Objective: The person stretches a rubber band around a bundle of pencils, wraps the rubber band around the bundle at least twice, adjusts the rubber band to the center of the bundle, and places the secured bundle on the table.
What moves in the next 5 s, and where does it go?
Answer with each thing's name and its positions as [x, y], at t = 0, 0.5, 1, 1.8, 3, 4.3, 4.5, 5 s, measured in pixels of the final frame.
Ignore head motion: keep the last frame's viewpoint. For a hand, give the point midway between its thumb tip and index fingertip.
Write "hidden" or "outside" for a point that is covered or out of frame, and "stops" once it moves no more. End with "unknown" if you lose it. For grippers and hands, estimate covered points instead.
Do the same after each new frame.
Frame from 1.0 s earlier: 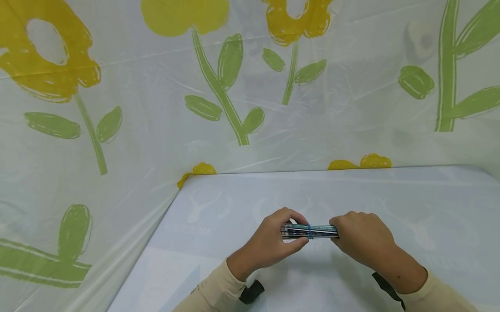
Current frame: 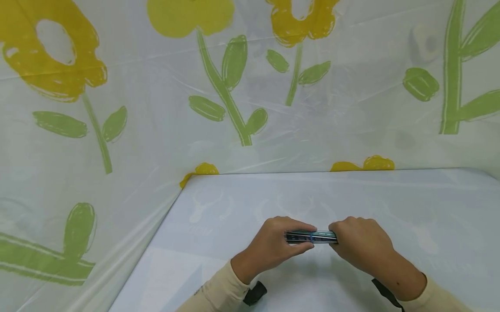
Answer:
blue rubber band: [312, 237] [312, 243] [314, 236] [312, 238] [311, 241] [317, 238] [321, 232] [323, 237]
left hand: [314, 240] [317, 246] [310, 240] [310, 242] [314, 245] [314, 241] [311, 235] [304, 230]

